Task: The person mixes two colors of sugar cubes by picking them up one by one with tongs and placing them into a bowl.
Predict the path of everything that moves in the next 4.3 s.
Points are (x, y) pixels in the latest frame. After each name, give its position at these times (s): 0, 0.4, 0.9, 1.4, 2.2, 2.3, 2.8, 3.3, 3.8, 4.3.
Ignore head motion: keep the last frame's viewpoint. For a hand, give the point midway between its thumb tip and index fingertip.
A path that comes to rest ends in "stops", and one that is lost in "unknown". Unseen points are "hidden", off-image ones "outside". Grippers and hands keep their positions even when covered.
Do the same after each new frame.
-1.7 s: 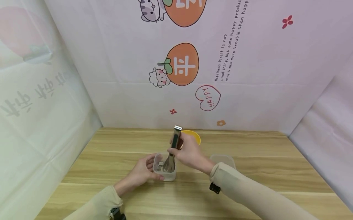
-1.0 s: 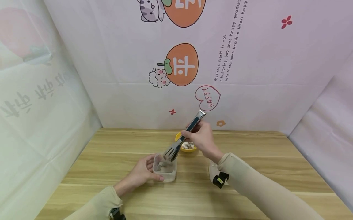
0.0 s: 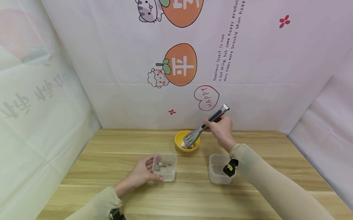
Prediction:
metal tongs with dark grips: (205, 126) (206, 123) (189, 131) (174, 148) (169, 153) (168, 153) (170, 153) (168, 153) (177, 144) (191, 132)
brown sugar cube: (158, 169) (158, 169) (158, 169) hidden hidden hidden hidden hidden (163, 167) (170, 153)
right hand: (210, 120) (210, 119) (192, 127) (175, 146) (168, 152) (168, 153) (169, 153) (167, 152) (177, 141) (194, 127)

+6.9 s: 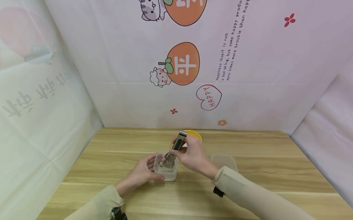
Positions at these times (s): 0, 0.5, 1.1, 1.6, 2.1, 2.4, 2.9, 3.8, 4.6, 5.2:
metal tongs with dark grips: (175, 150) (176, 150) (176, 152) (176, 152) (180, 145) (186, 136) (198, 127) (208, 122) (199, 125) (181, 142)
brown sugar cube: hidden hidden hidden hidden (168, 168) (168, 159) (177, 147) (191, 141) hidden hidden
right hand: (175, 148) (176, 149) (176, 152) (176, 152) (182, 142) (188, 133) (201, 122) (211, 118) (201, 122) (183, 138)

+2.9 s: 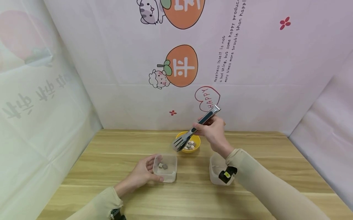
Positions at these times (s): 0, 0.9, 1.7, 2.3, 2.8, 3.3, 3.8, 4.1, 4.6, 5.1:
metal tongs with dark grips: (196, 128) (207, 123) (197, 126) (180, 143) (174, 149) (172, 151) (172, 151) (173, 150) (179, 142) (188, 134)
brown sugar cube: (176, 149) (190, 143) hidden hidden hidden hidden hidden hidden hidden hidden
brown sugar cube: (165, 166) (165, 166) (165, 166) (165, 166) hidden hidden hidden hidden (165, 165) (170, 156)
right hand: (200, 123) (209, 119) (200, 123) (182, 139) (174, 147) (173, 149) (172, 150) (173, 149) (181, 138) (190, 129)

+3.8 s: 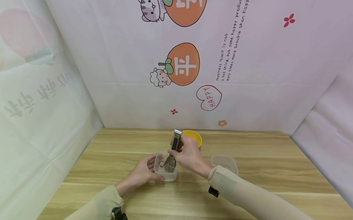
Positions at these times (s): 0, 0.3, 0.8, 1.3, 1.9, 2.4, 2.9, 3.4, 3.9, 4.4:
metal tongs with dark grips: (173, 150) (174, 150) (180, 141) (189, 133) (205, 123) (203, 123) (203, 124) (195, 133) (181, 143) (173, 150)
brown sugar cube: hidden hidden (167, 165) (171, 155) (185, 141) (188, 143) hidden hidden hidden hidden
right hand: (174, 149) (174, 149) (182, 138) (192, 129) (208, 119) (206, 118) (206, 119) (197, 130) (182, 140) (174, 148)

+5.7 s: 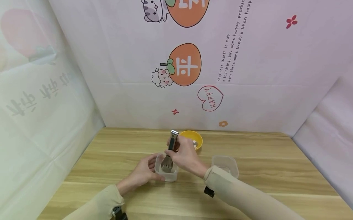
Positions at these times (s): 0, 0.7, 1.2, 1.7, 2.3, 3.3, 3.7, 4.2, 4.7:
metal tongs with dark grips: (170, 152) (180, 143) (188, 138) (201, 129) (206, 124) (207, 132) (206, 138) (204, 145) (206, 146)
brown sugar cube: hidden (166, 165) (170, 161) (179, 149) (188, 143) hidden hidden hidden hidden
right hand: (170, 149) (180, 139) (190, 133) (204, 124) (210, 119) (209, 129) (206, 137) (204, 144) (207, 145)

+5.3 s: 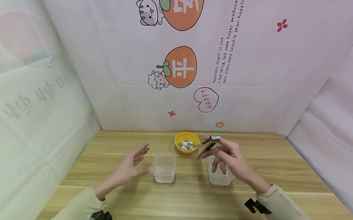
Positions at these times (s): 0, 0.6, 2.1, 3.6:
metal tongs with dark grips: (206, 145) (208, 155) (262, 172) (258, 179)
left hand: (153, 157) (152, 155) (155, 170) (153, 169)
right hand: (211, 144) (216, 157) (273, 181) (272, 192)

